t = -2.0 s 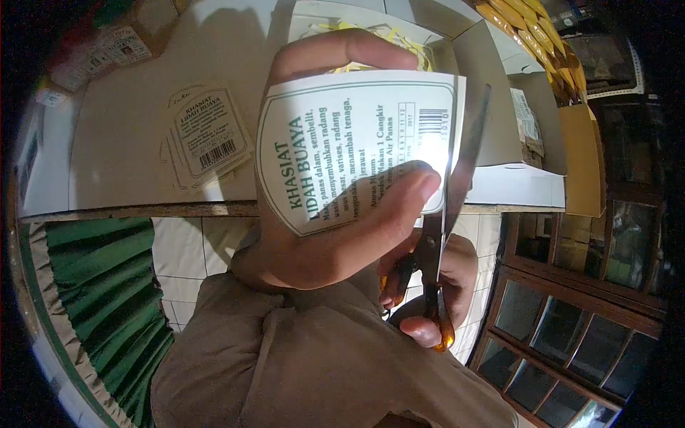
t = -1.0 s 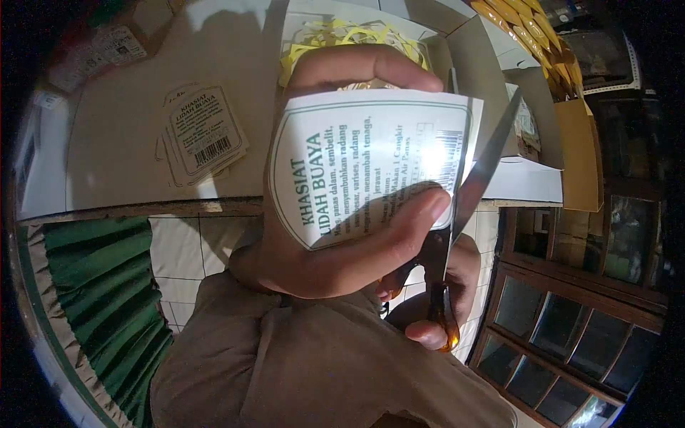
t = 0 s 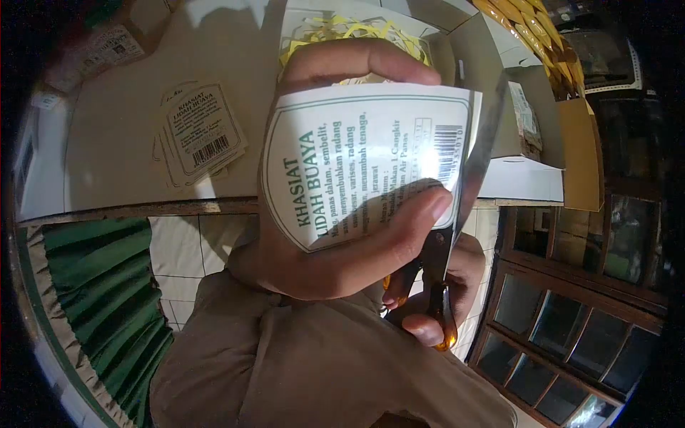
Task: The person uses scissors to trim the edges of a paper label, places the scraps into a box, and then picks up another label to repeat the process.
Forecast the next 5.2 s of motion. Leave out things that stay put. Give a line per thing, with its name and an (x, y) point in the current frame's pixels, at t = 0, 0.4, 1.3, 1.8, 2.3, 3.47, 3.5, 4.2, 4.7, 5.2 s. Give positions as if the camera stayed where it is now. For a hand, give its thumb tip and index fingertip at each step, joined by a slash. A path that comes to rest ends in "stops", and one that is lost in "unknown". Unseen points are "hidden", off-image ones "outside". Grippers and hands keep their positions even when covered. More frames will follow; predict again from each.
orange-handled scissors: (440, 239) (441, 236) (461, 243) (460, 244) (475, 244) (481, 241) (481, 240) (468, 240) (459, 240) (456, 245)
white paper label with green print: (369, 162) (368, 160) (392, 186) (387, 186) (403, 204) (404, 206) (404, 205) (384, 194) (373, 189) (368, 191)
left hand: (409, 219)/(402, 56) (408, 212)/(401, 57) (435, 260)/(465, 112) (428, 262)/(458, 110) (444, 280)/(482, 138) (439, 268)/(478, 126) (438, 268)/(478, 126) (428, 264)/(460, 122) (405, 268)/(453, 135) (398, 268)/(421, 120)
right hand: (389, 335)/(392, 264) (387, 332)/(392, 262) (402, 342)/(398, 250) (399, 340)/(396, 245) (408, 348)/(416, 227) (414, 343)/(412, 222) (413, 342)/(410, 222) (401, 355)/(399, 244) (398, 355)/(404, 247) (394, 355)/(393, 248)

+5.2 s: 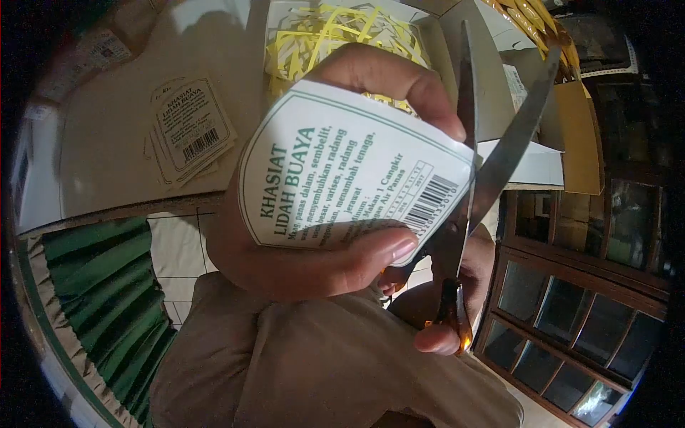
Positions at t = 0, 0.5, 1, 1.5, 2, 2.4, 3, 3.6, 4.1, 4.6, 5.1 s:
orange-handled scissors: (454, 229) (445, 232) (440, 216) (431, 209) (428, 213) (432, 216) (429, 230) (427, 234) stops
white paper label with green print: (353, 171) (339, 172) (349, 117) (337, 110) (332, 111) (333, 110) (334, 114) (337, 119) (340, 120) (348, 132) (349, 131)
left hand: (391, 253)/(406, 93) (368, 260)/(393, 117) (408, 184)/(375, 43) (415, 162)/(363, 29) (408, 181)/(393, 86) (409, 179)/(410, 124) (395, 179)/(371, 58) (396, 197)/(403, 138) (393, 200)/(380, 60) (396, 216)/(405, 160) (398, 213)/(409, 168)
right hand: (394, 346)/(388, 234) (393, 351)/(388, 241) (384, 351)/(366, 246) (387, 311)/(378, 252) (380, 332)/(372, 224) (382, 333)/(376, 230) (390, 338)/(385, 251) (390, 333)/(385, 250) (392, 334)/(387, 253) (392, 335)/(388, 256) (386, 331)/(385, 259)

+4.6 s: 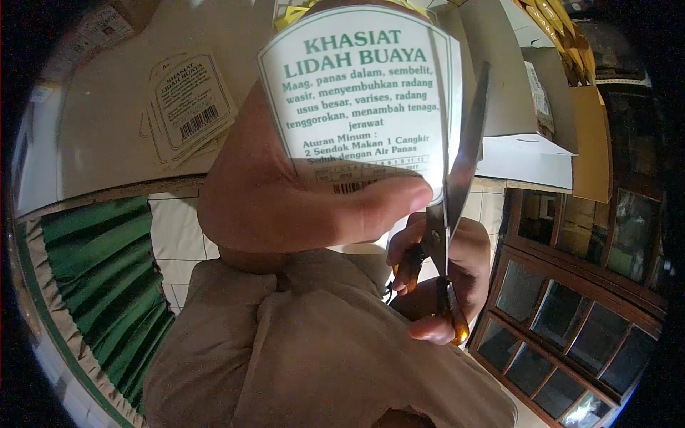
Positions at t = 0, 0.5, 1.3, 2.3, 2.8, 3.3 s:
white paper label with green print: (362, 109) (363, 110) (358, 108) (404, 113) (397, 112) (396, 113)
left hand: (412, 209)/(426, 146) (413, 206)/(428, 155) (402, 203)/(426, 121) (422, 201)/outside (415, 188)/outside (416, 186)/outside
right hand: (394, 335)/(395, 251) (388, 331)/(392, 253) (384, 332)/(387, 254) (390, 323)/(401, 241) (388, 339)/(392, 245) (388, 338)/(398, 233)

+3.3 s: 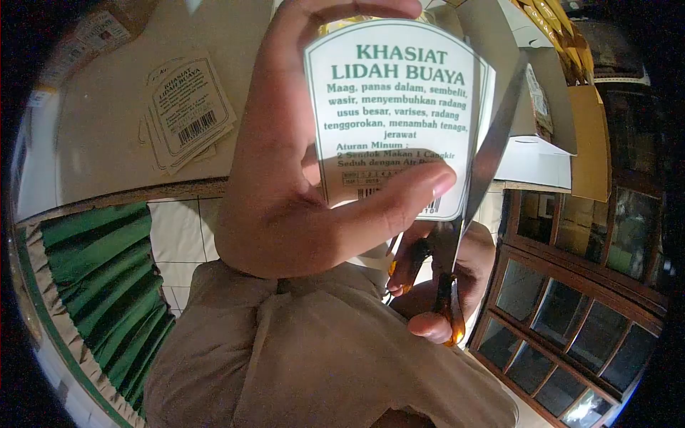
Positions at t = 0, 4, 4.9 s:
orange-handled scissors: (447, 230) (470, 206) (494, 14)
white paper label with green print: (397, 120) hidden outside
right hand: (390, 339)/(399, 236) (405, 323)/(403, 218) (470, 26)/(467, 66)

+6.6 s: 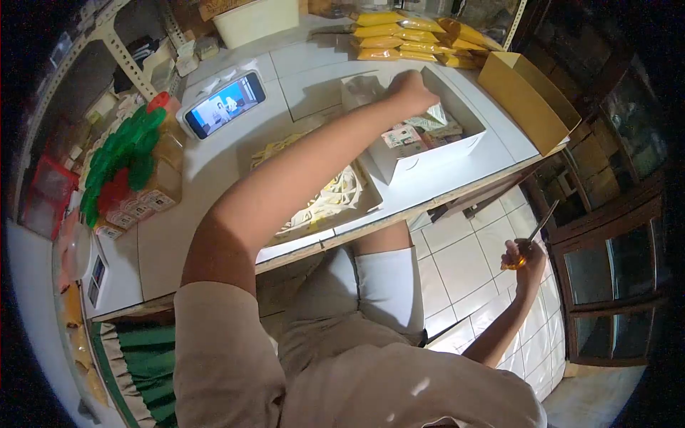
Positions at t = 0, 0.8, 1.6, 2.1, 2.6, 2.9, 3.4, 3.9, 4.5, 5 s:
orange-handled scissors: (530, 240) (431, 252) (498, 229) (462, 223) (349, 252) (351, 247) (354, 247) (355, 248) (360, 252) (365, 253)
white paper label with green print: (431, 110) (409, 117) stops
white paper label with green print: (219, 237) (217, 237) (102, 257) (237, 204) (291, 217) (295, 226) (299, 228) (298, 229) stops
left hand: (437, 100)/(424, 94) (218, 242)/(200, 205) (113, 268)/(89, 274) (243, 211)/(221, 190) (293, 243)/(290, 211) (295, 247)/(294, 215) (297, 249)/(298, 217) (296, 251)/(297, 220) (297, 254)/(301, 223) (294, 258)/(301, 228)
right hand: (510, 242)/(516, 241) (424, 262)/(428, 265) (489, 238)/(491, 229) (453, 247)/(454, 224) (359, 307)/(338, 257) (364, 299)/(341, 259) (367, 310)/(336, 253) (368, 313)/(338, 257) (370, 317)/(337, 269) (376, 327)/(338, 266)

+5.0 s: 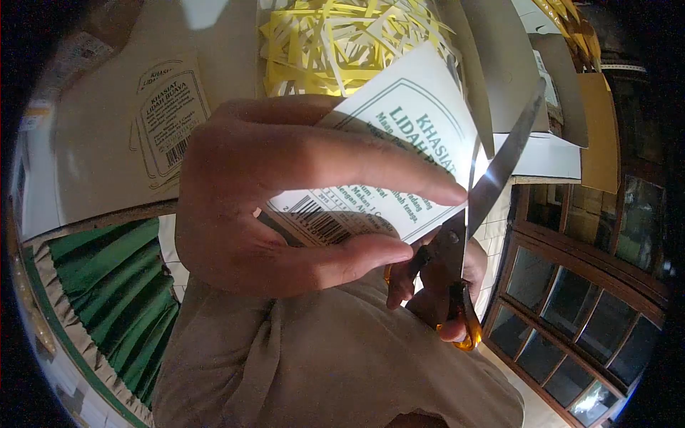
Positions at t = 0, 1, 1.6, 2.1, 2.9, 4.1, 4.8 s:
orange-handled scissors: (455, 238) (454, 241) (453, 243) (454, 251) (450, 257) (457, 249) (444, 240)
white paper label with green print: (370, 164) (362, 170) (357, 176) (359, 200) (354, 207) (358, 213) (364, 143)
left hand: (373, 245)/(422, 188) (368, 247)/(417, 192) (370, 255)/(420, 197) (368, 267)/(420, 223) (362, 284)/(412, 241) (364, 309)/(431, 144) (431, 284)/(505, 106)
right hand: (431, 345)/(409, 244) (424, 343)/(412, 244) (422, 340)/(407, 252) (429, 344)/(414, 251) (421, 352)/(416, 252) (422, 342)/(413, 254) (368, 336)/(397, 227)

